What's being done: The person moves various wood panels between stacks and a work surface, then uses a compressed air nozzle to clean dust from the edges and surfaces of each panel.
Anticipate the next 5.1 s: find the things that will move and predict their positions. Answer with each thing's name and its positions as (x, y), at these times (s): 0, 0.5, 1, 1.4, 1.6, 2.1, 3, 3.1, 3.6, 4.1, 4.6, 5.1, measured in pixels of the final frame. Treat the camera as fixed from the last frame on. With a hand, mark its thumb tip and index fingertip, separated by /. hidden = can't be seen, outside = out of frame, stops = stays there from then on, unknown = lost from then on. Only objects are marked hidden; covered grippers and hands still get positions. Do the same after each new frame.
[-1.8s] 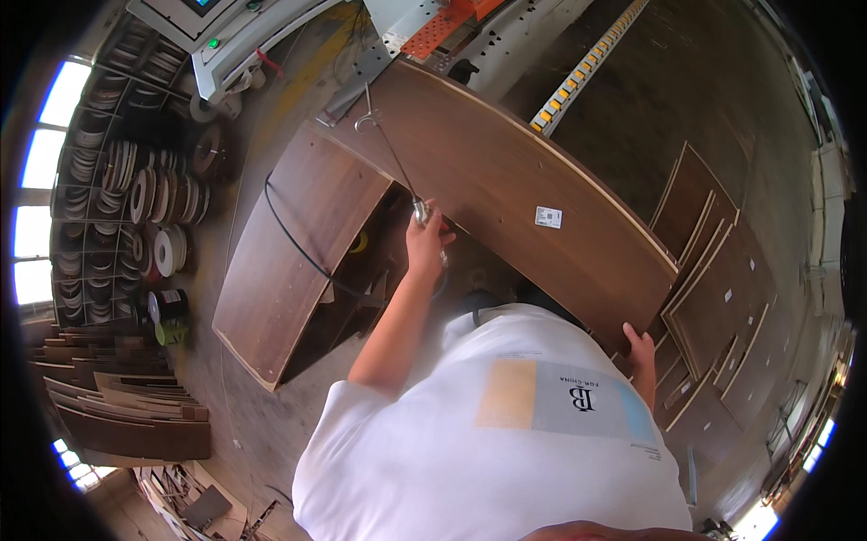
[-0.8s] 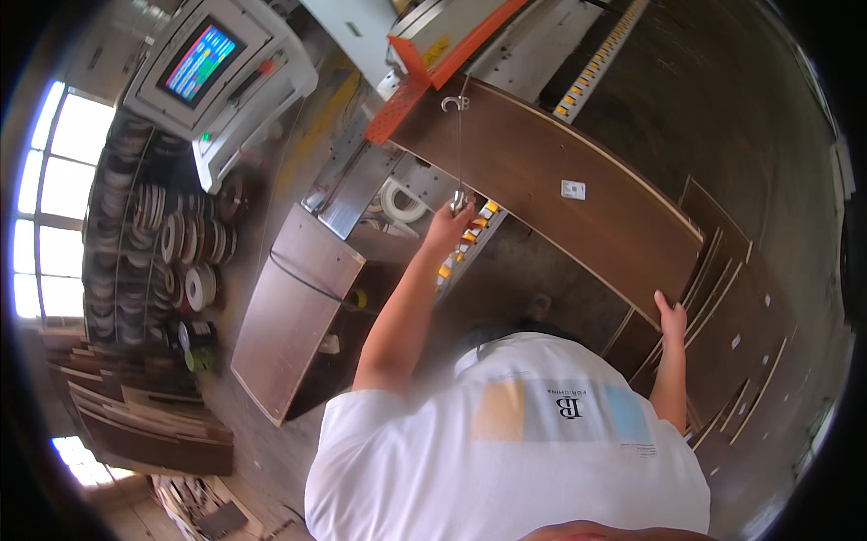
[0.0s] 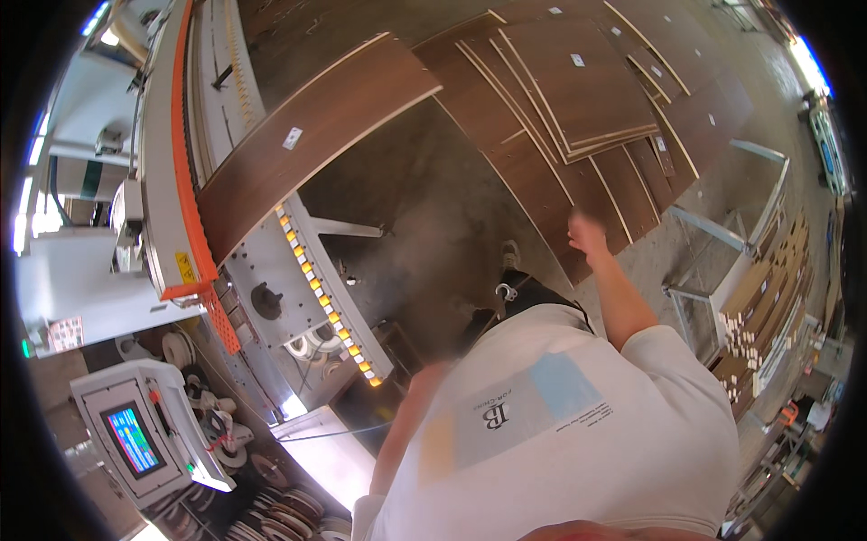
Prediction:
metal air blow gun with hose: (496, 308) (474, 323) (492, 297) (503, 264) (517, 220) (512, 209) (429, 318) (410, 347) (343, 427) (301, 386) (388, 443) (428, 489)
square brown wood panel: (577, 74) (577, 74) (585, 79) (595, 103) (606, 132) (613, 166) (467, 223) (433, 254) (332, 366) (333, 346) stops
left hand: (452, 369)/(451, 361) (486, 348)/(478, 357) (502, 316)/(496, 327) (510, 285)/(506, 301) (522, 242)/(527, 257) (525, 234)/(529, 247) (457, 334)/(467, 340) (439, 360)/(450, 363) (371, 435)/(374, 436) (326, 388)/(336, 392) (419, 457)/(414, 458) (441, 497)/(451, 501)
right hand: (577, 215)/(571, 221) (580, 173)/(581, 181) (582, 159)/(585, 171) (585, 198)/(583, 209) (573, 233)/(571, 242) (609, 235)/(609, 238) (588, 206)/(582, 215) (561, 210)/(558, 220) (439, 276)/(449, 274) (450, 290)/(456, 298) (451, 291)/(457, 300) (445, 293)/(460, 290)

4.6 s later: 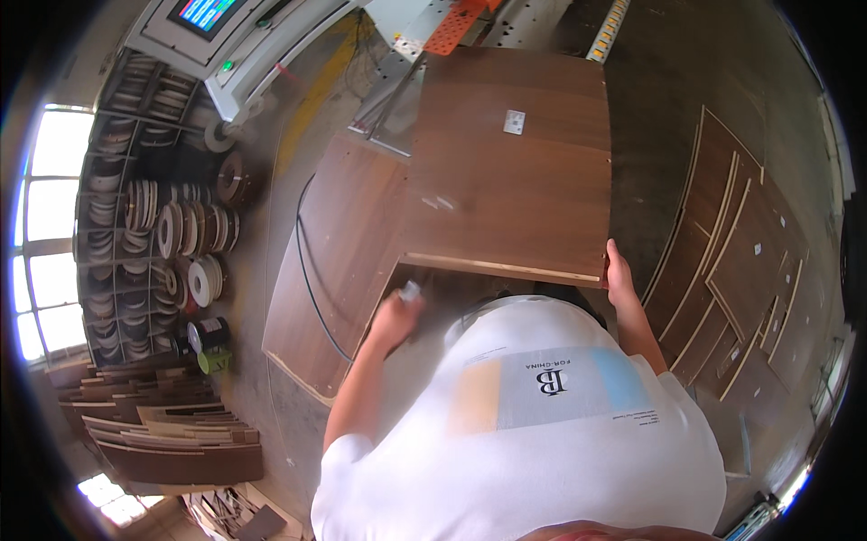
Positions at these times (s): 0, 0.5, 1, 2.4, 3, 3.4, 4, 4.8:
metal air blow gun with hose: (419, 268) (382, 341) (449, 287) (434, 291) (488, 294) (550, 272) (608, 265) (637, 263)
square brown wood panel: (512, 156) (503, 158) (495, 159) (485, 106) (555, 51) stops
square brown wood panel: (749, 257) (749, 257) (749, 257) (749, 257) (749, 257) (749, 257) (749, 257) (735, 269)
left hand: (428, 308)/(416, 304) (385, 360)/(383, 372) (441, 311)/(431, 313) (447, 316)/(450, 325) (470, 318)/(451, 316) (533, 289)/(515, 278) (600, 287)/(582, 282) (627, 281)/(616, 286)
right hand: (612, 240)/(597, 249) (609, 236)/(603, 247) (607, 237)/(599, 243) (543, 190)/(553, 210) (637, 213)/(627, 215) (627, 337)/(619, 339) (680, 316)/(673, 314) (673, 290)/(666, 298)

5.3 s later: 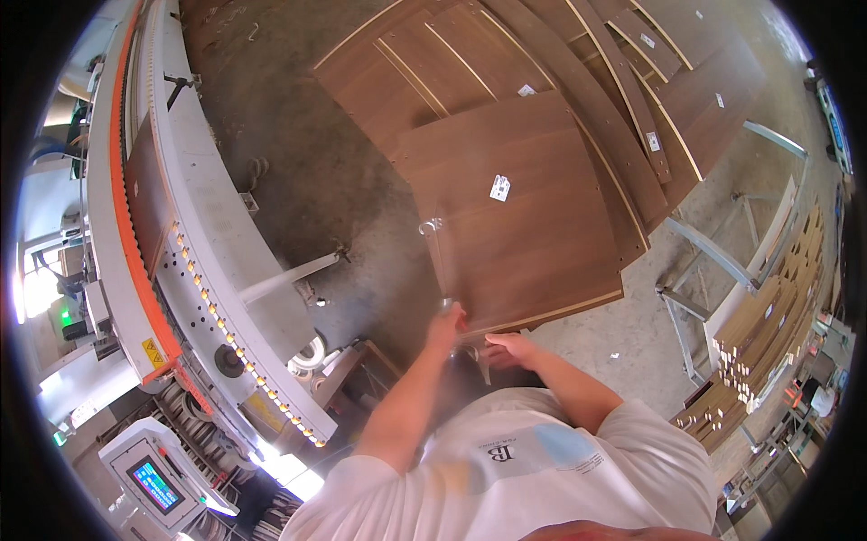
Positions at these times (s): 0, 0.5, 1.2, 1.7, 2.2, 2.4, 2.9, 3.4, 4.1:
metal air blow gun with hose: (443, 287) (414, 287) (342, 424) (309, 463) (282, 430) (349, 422) (376, 503) (404, 513) (330, 482)
square brown wood panel: (512, 210) (491, 235) (326, 374) (282, 420) (289, 403) (289, 404) (293, 402) (296, 389) (274, 398)
left hand: (459, 305)/(465, 317) (427, 311)/(439, 323) (363, 440)/(377, 442) (330, 472)/(333, 470) (307, 436)/(313, 436) (348, 445)/(351, 443) (393, 518)/(396, 515) (419, 527)/(423, 529) (345, 481)/(357, 484)
right hand: (492, 336)/(489, 338) (609, 251)/(613, 263) (502, 310)/(501, 313) (378, 355)/(392, 344) (378, 372)/(387, 374) (385, 371)/(394, 378) (367, 377)/(384, 378) (367, 380)/(389, 365) (339, 405)/(355, 384)

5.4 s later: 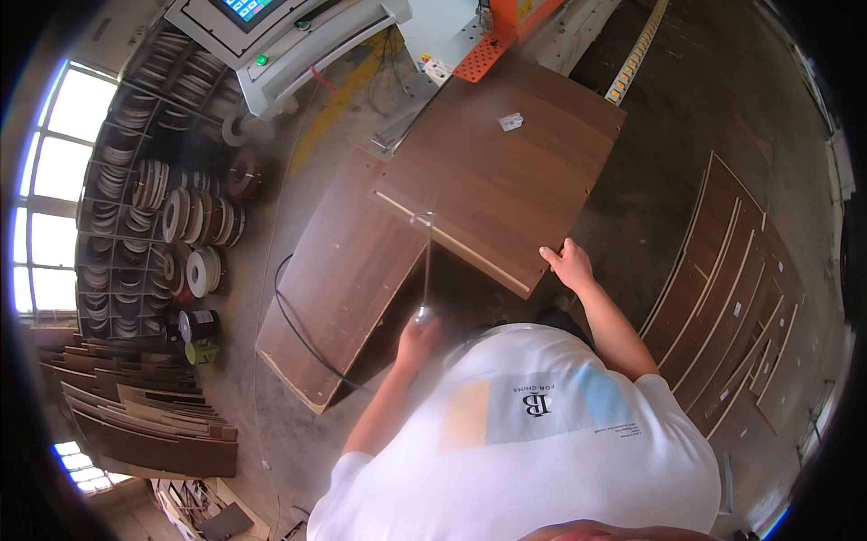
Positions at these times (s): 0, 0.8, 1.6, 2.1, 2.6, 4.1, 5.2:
metal air blow gun with hose: (427, 291) (480, 303) (532, 328) (613, 336) (636, 335) (675, 371) (596, 253)
square brown wood panel: (501, 162) (525, 118) (590, 59) (590, 59) (590, 59) (590, 59) hidden
long narrow brown panel: (736, 314) (736, 314) (736, 314) (736, 314) (736, 314) (655, 399) (585, 242)
left hand: (435, 319)/(434, 321) (470, 336)/(461, 330) (505, 330)/(499, 315) (594, 352)/(587, 333) (623, 354)/(613, 339) (676, 375)/(672, 383) (602, 285)/(599, 286)
right hand: (545, 249)/(562, 254) (582, 185)/(583, 194) (649, 376)/(644, 372) (632, 402)/(626, 401) (650, 415)/(644, 411) (616, 512)/(608, 508) (694, 362)/(683, 360)

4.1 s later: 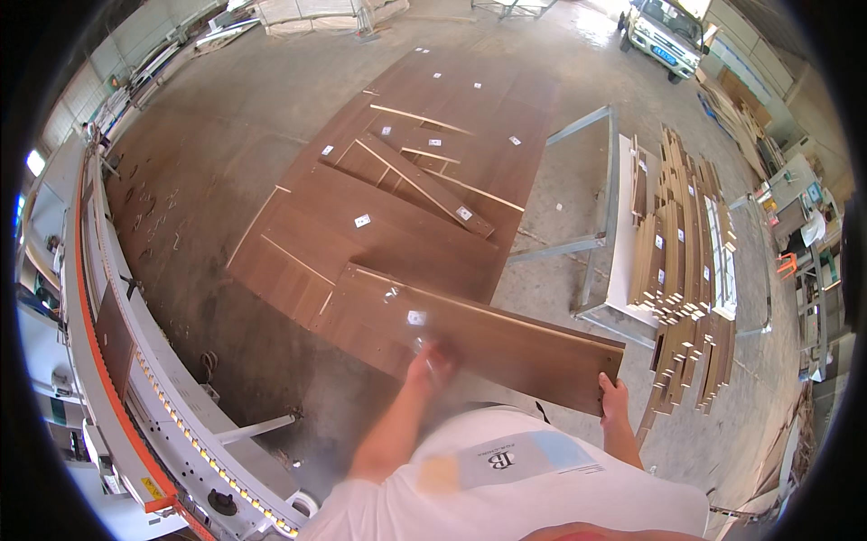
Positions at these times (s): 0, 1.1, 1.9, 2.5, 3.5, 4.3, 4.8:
metal air blow gun with hose: (420, 345) (304, 484) (377, 523) outside (273, 540) (206, 490) (230, 472)
long narrow brown panel: (467, 335) (313, 452) (298, 470) (293, 461) (261, 517) (189, 457) (173, 402)
left hand: (424, 342)/(436, 342) (327, 483)/(332, 476) (396, 540)/outside outside (286, 536)/(282, 531) (216, 486)/(217, 482) (244, 489)/(245, 492)
right hand: (603, 371)/(600, 375) (401, 330)/(407, 332) (337, 347)/(345, 338) (339, 342)/(349, 335) (332, 381)/(345, 365) (273, 317)/(289, 301) (260, 306)/(270, 296)

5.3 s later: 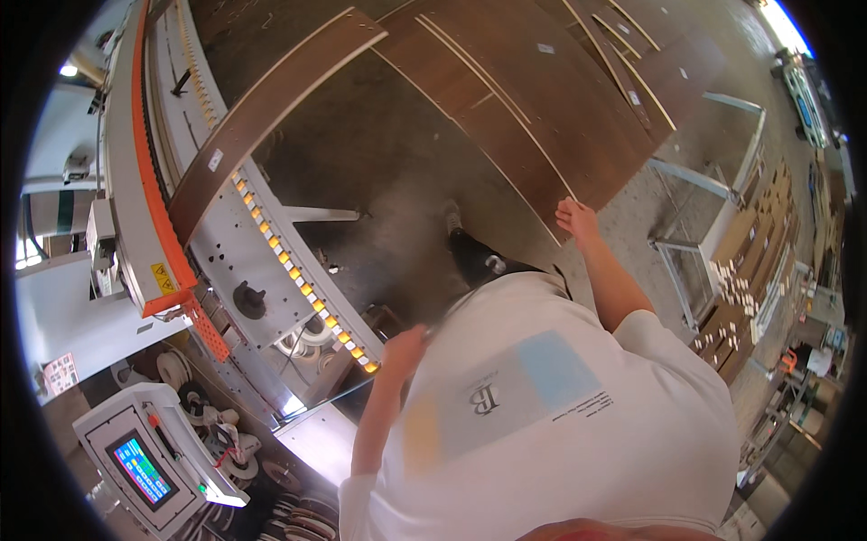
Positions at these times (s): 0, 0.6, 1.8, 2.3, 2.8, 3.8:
metal air blow gun with hose: (444, 308) (479, 312) (512, 246) (512, 205) (518, 181) (404, 337)
large wide brown panel: (553, 74) (553, 74) (546, 91) (567, 140) (599, 155) (404, 259)
left hand: (433, 337)/(423, 335) (474, 336)/(461, 338) (527, 269)/(526, 282) (521, 226)/(522, 233) (530, 198)/(536, 201) (433, 339)/(439, 328)
right hand: (568, 200)/(562, 205) (584, 238)/(581, 241) (569, 196)/(565, 201) (621, 262)/(607, 269) (670, 293)/(656, 298) (588, 171)/(574, 176)

